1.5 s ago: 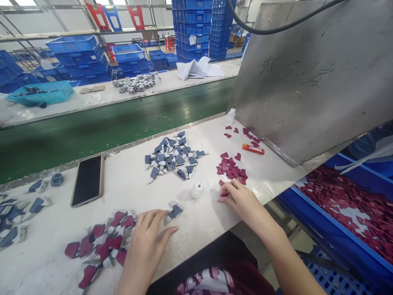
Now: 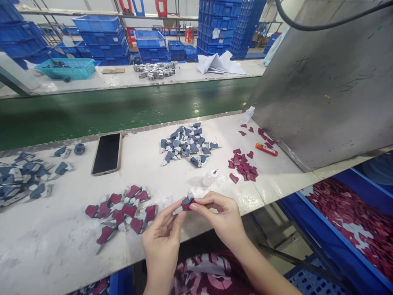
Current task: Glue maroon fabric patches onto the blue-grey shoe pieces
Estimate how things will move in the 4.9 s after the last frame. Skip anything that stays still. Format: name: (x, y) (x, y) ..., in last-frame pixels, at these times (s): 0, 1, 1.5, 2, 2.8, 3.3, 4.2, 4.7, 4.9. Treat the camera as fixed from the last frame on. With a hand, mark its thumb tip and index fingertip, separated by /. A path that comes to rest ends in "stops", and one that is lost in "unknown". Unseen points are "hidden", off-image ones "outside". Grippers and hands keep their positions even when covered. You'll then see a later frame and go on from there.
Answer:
white plastic glue bottle: (209, 178) (209, 178) (209, 178) (209, 178) (209, 178) (209, 178) (209, 178) (209, 178) (222, 178)
blue-grey shoe piece: (187, 202) (190, 206) (191, 208) (191, 209) (178, 203) (181, 209) (134, 205) (132, 201) (132, 199)
maroon fabric patch: (187, 206) (195, 210) (194, 213) (195, 213) (181, 200) (181, 208) (137, 203) (134, 199) (133, 197)
left hand: (186, 211)/(181, 202) (190, 214)/(183, 204) (193, 215)/(184, 206) (192, 220)/(183, 212) (175, 209)/(173, 200) (179, 212)/(179, 205) (133, 210)/(133, 204) (168, 161)/(164, 152) (170, 162)/(169, 157)
right hand: (192, 206)/(193, 205) (198, 207)/(189, 203) (197, 209)/(191, 206) (195, 211)/(187, 209) (179, 215)/(185, 183) (186, 205)/(181, 208) (181, 210)/(183, 193) (204, 196)/(203, 177) (211, 191)/(216, 173)

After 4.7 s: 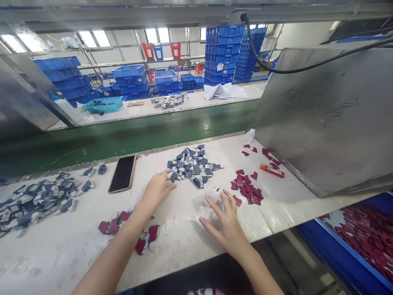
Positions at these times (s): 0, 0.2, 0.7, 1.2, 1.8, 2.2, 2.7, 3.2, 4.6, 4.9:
white plastic glue bottle: (213, 197) (221, 200) (224, 211) (215, 208) (218, 207) (221, 212) (214, 211) (211, 210) (216, 211) (220, 210)
blue-grey shoe piece: (173, 176) (175, 178) (192, 206) stops
left hand: (173, 181)/(171, 173) (174, 182)/(175, 177) (190, 209)/(190, 206) stops
right hand: (205, 218)/(205, 199) (212, 213)/(216, 195) (213, 208)/(213, 200) (207, 205)/(206, 202) (210, 204)/(208, 201) (213, 208)/(211, 205) (204, 208)/(204, 204) (202, 207)/(202, 203) (208, 207)/(205, 208) (214, 205)/(210, 207)

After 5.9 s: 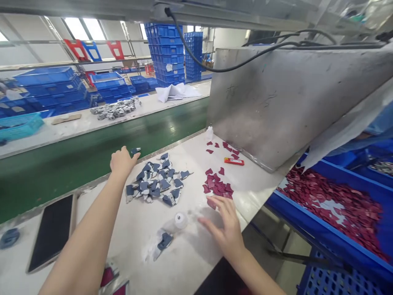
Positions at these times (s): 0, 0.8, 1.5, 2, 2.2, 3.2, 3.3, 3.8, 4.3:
blue-grey shoe piece: (164, 243) (164, 243) (169, 259) (166, 261) (165, 261) (170, 264) (170, 264) (168, 269) (168, 273)
maroon fabric patch: (211, 203) (212, 203) (169, 276) (164, 274) (163, 274) hidden hidden hidden hidden
left hand: (141, 153)/(129, 150) (160, 244)/(150, 232) (166, 275)/(160, 259) (164, 283)/(158, 266) (164, 281)/(157, 266) (170, 283)/(162, 270) (171, 284)/(164, 272) (169, 290)/(160, 282) (168, 291)/(160, 289)
right hand: (200, 219)/(205, 199) (211, 201)/(212, 202) (175, 275)/(175, 274) (170, 269)/(167, 268) (170, 269)/(165, 271) (173, 271)/(164, 263) (173, 270)/(163, 264) (171, 274)/(161, 264) (169, 279)/(160, 265)

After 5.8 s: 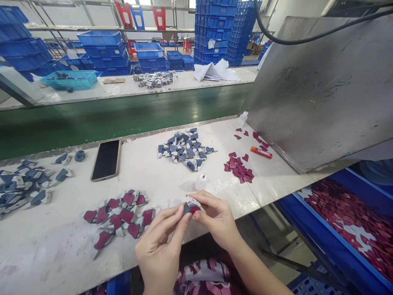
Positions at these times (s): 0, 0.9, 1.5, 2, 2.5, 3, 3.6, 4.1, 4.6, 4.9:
white plastic glue bottle: (201, 182) (201, 182) (201, 182) (201, 182) (201, 182) (238, 195) (217, 195) (211, 190) stops
blue-grey shoe piece: (190, 206) (183, 217) (183, 213) (183, 216) hidden hidden hidden hidden hidden hidden
maroon fabric patch: (194, 210) (183, 213) (187, 210) (183, 215) hidden hidden hidden hidden hidden hidden
blue-grey shoe piece: (192, 166) (192, 166) (192, 166) (192, 166) (192, 166) (192, 164) (186, 194) stops
left hand: (189, 217)/(187, 210) (185, 218)/(183, 210) (186, 217)/(184, 206) (174, 211)/(173, 208) (108, 191)/(92, 179) (189, 167)/(193, 162) (185, 197)/(185, 192) stops
right hand: (192, 214)/(186, 198) (188, 216)/(183, 215) (188, 216)/(188, 216) (190, 211)/(182, 223) (196, 197)/(192, 189) (220, 192)/(230, 181) (205, 192)/(207, 187) (203, 189)/(203, 186) stops

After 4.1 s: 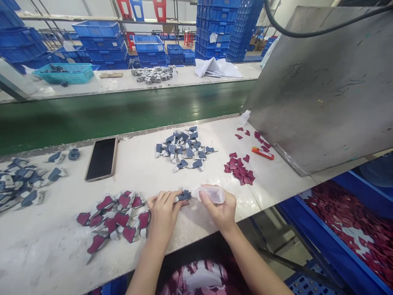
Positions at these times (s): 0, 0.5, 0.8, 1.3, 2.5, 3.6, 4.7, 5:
white plastic glue bottle: (211, 194) (211, 193) (212, 194) (215, 203) (203, 201) (209, 182) (193, 181) (193, 181)
maroon fabric patch: hidden hidden hidden hidden hidden hidden (235, 166) (190, 200)
left hand: (182, 199)/(183, 195) (182, 199)/(183, 195) (182, 199)/(183, 195) (183, 200)/(183, 195) (182, 201)/(183, 196) (184, 199)/(180, 195) (176, 198)/(166, 189) (177, 205)/(168, 192)
right hand: (201, 192)/(202, 189) (201, 191)/(201, 188) (203, 191)/(202, 188) (205, 198)/(204, 194) (195, 198)/(195, 195) (205, 184)/(217, 180) (234, 168)/(229, 166) (194, 203)/(193, 189)

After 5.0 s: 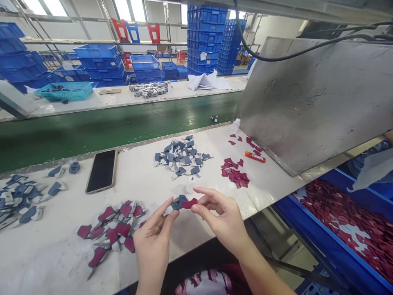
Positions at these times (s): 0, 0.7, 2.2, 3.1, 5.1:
blue-grey shoe piece: (177, 203) (177, 204) (186, 213) (181, 214) (212, 184)
maroon fabric patch: (190, 203) (182, 205) (189, 218) (184, 210) (214, 181)
left hand: (178, 209)/(169, 198) (179, 212)/(172, 204) (187, 221)/(179, 212) (176, 219)/(174, 206) unknown
right hand: (194, 205)/(192, 192) (185, 208)/(181, 206) (194, 213)/(184, 201) (181, 222)/(185, 194) (215, 179)/(216, 171)

